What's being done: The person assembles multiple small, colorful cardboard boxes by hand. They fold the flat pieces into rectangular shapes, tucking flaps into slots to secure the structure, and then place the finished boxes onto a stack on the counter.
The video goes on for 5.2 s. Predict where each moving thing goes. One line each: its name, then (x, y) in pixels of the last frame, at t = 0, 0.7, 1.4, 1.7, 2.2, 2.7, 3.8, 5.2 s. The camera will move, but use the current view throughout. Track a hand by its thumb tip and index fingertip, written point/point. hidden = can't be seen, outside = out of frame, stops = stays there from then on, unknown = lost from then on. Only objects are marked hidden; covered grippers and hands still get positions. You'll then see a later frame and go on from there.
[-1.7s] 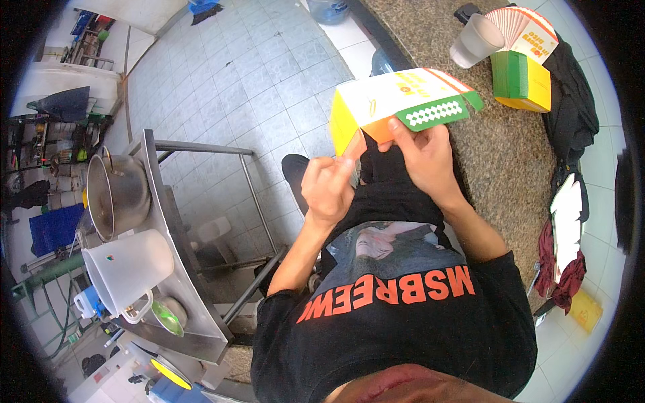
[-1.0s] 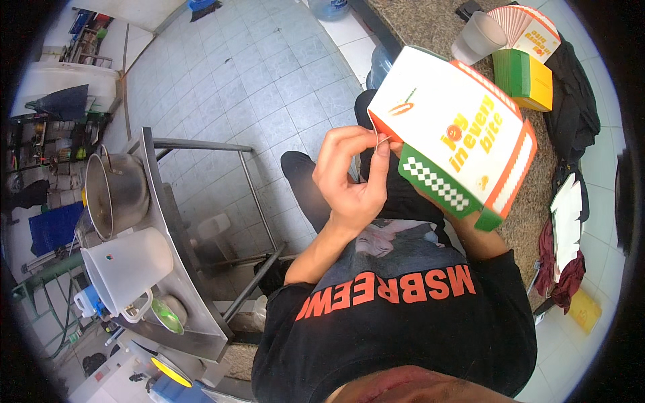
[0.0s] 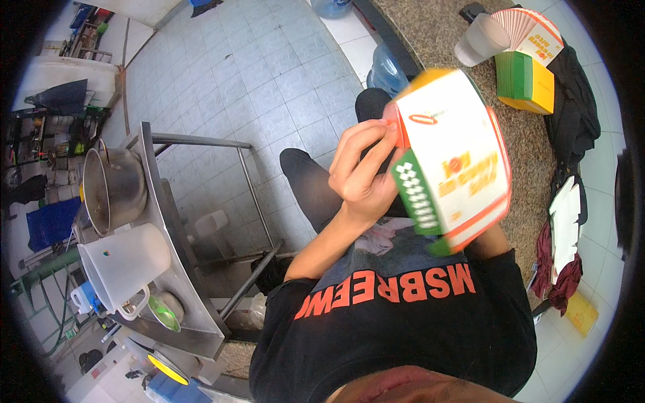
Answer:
colorful printed cardboard food box: (448, 153) (369, 84) (403, 132) (390, 72) (423, 102) (434, 100) (440, 97) (411, 117)
left hand: (403, 145)/(395, 126) (329, 91)/(327, 91) (370, 126)/(382, 123) (382, 122)/(389, 125) (393, 139)/(391, 132) (391, 132)/(390, 121) (395, 124)/(397, 121) (372, 134)/(363, 129)
right hand: (405, 148)/(408, 130) (405, 130)/(402, 119) (407, 131)/(404, 116) (403, 124)/(395, 111) (412, 141)/(412, 111) (415, 127)/(419, 98) (412, 119)/(415, 97) (428, 127)/(429, 114)

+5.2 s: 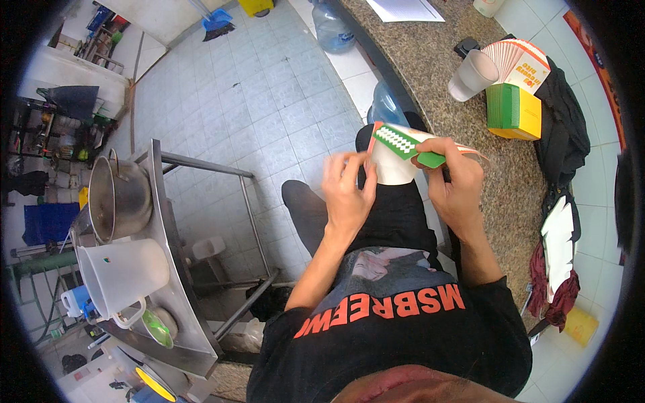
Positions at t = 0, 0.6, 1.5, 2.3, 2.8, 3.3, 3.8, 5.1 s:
colorful printed cardboard food box: (405, 151) (388, 155) (402, 173) (405, 178) (413, 162) (446, 142) (447, 147) (381, 175)
left hand: (370, 167)/(362, 162) (375, 153)/(371, 151) (381, 156)/(379, 154) (392, 164)/(388, 162) (396, 157)/(392, 153) (421, 159)/(415, 145) (427, 154)/(412, 141) (360, 147)/(356, 159)
right hand: (421, 160)/(422, 147) (417, 144)/(417, 130) (389, 166)/(397, 162) (399, 169)/(405, 167) (407, 161)/(403, 145) (421, 150)/(426, 132) (423, 153)/(422, 133) (403, 152)/(406, 148)

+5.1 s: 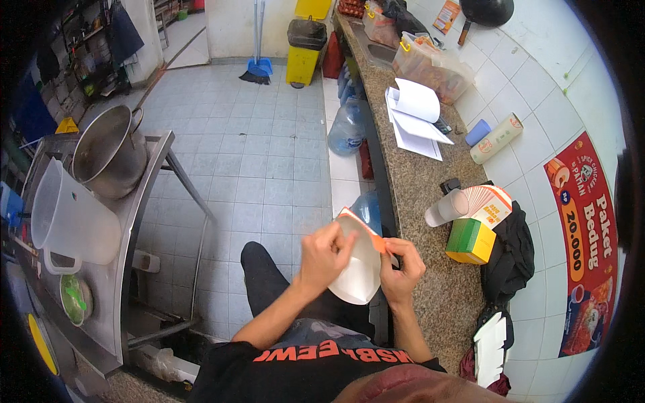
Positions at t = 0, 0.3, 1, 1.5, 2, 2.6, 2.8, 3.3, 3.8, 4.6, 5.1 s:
colorful printed cardboard food box: (359, 260) (351, 260) (347, 244) (346, 243) (349, 246) (349, 240) (354, 251) (355, 259) (355, 285) (344, 285) (367, 273)
left hand: (351, 234)/(344, 241) (351, 237)/(356, 237) (366, 253)/(369, 247) (363, 253)/(367, 247) (368, 253)/(370, 244) (370, 255)/(369, 245) (372, 255)/(370, 246) (372, 253)/(378, 252) (353, 248)/(351, 252) (327, 278)/(331, 284) (346, 276)/(351, 285)
right hand: (381, 248)/(386, 245) (370, 250)/(370, 245) (379, 250)/(378, 245) (374, 257)/(376, 250) (374, 256)/(378, 248) (377, 253)/(380, 242) (373, 254)/(373, 234) (375, 249)/(375, 233) (380, 254)/(370, 254) (355, 281)/(350, 281) (381, 276)/(365, 286)

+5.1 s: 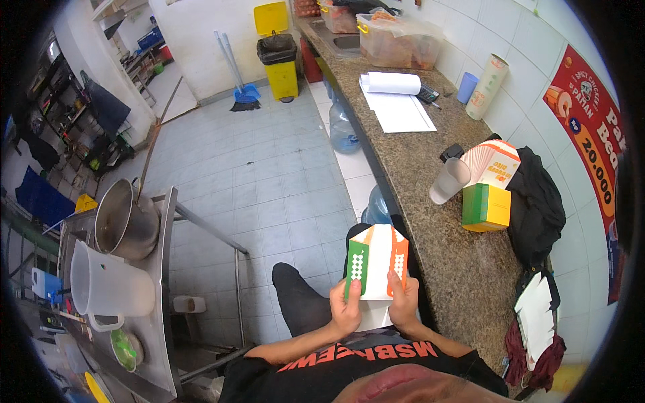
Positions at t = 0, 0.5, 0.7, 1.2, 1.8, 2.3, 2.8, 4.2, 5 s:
colorful printed cardboard food box: (377, 272) (398, 262) (412, 254) (522, 211) (493, 184) (485, 184) (487, 174) (494, 189) (494, 189)
left hand: (355, 280)/(365, 287) (375, 255)/(391, 263) (383, 251)/(396, 255) (519, 172)/(516, 156) (502, 142)/(490, 131) (483, 149)/(477, 129) (515, 249)/(522, 233) (378, 333)/(392, 320) (377, 331)/(388, 318)
right hand: (391, 272)/(379, 285) (423, 257)/(405, 256) (441, 261)/(406, 253) (524, 231)/(513, 207) (483, 187)/(496, 184) (474, 177)/(489, 179) (491, 177)/(499, 175) (534, 294)/(529, 300) (531, 294)/(531, 294)

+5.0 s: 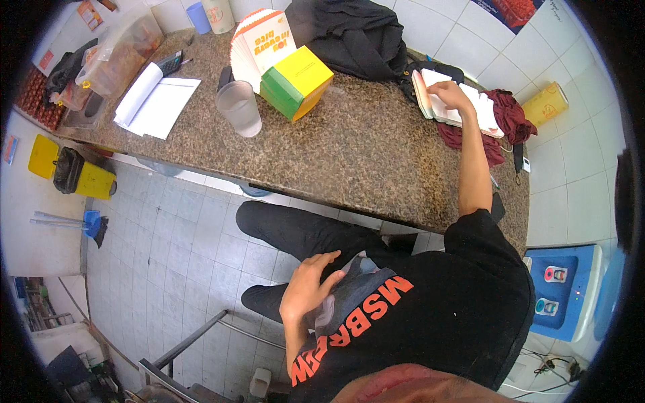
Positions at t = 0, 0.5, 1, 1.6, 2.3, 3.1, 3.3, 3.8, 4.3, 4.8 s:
colorful printed cardboard food box: (445, 100) (500, 60) (341, 225) (249, 234) (234, 232) (232, 262) stops
left hand: (343, 273)/(337, 252) (339, 272)/(331, 252) (315, 238)/(305, 216) (277, 243)/(249, 220) (242, 243)/(227, 238) (268, 257)/(264, 255) (270, 254)/(264, 253) (270, 250)/(267, 251) (271, 251)/(265, 254) (267, 247)/(256, 246)
right hand: (429, 90)/(428, 89) (498, 58)/(505, 56) (366, 175)/(347, 163) (276, 265)/(254, 227) (275, 218)/(265, 215) (276, 249)/(268, 244) (277, 247)/(268, 243) (275, 243)/(265, 240) stops

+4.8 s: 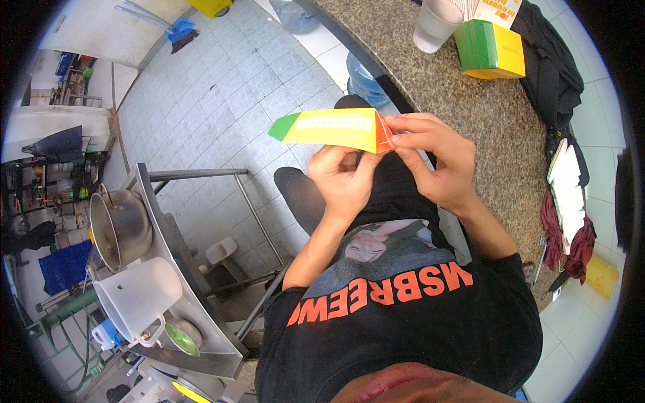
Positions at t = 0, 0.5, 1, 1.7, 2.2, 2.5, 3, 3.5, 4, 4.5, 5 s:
colorful printed cardboard food box: (343, 129) (334, 108) (338, 103) (339, 166) (363, 137) (362, 135) (363, 134) (362, 127) (364, 126) (368, 130) (351, 114)
left hand: (382, 144)/(373, 134) (375, 129)/(371, 108) (380, 131)/(351, 103) (372, 158)/(360, 143) (372, 147)/(372, 141) (369, 144)/(372, 140) (377, 144)/(380, 143) (376, 141)/(379, 136) (378, 140)/(380, 134) (390, 152)/(384, 138) (377, 132)/(373, 115)
right hand: (395, 150)/(392, 137) (384, 150)/(373, 126) (394, 127)/(398, 117) (394, 139)/(392, 132) (395, 143)/(391, 139) (394, 147)/(396, 141) (393, 150)/(401, 145) (394, 145)/(400, 138) (394, 145)/(400, 140) (397, 145)/(405, 140) (390, 158)/(375, 132)

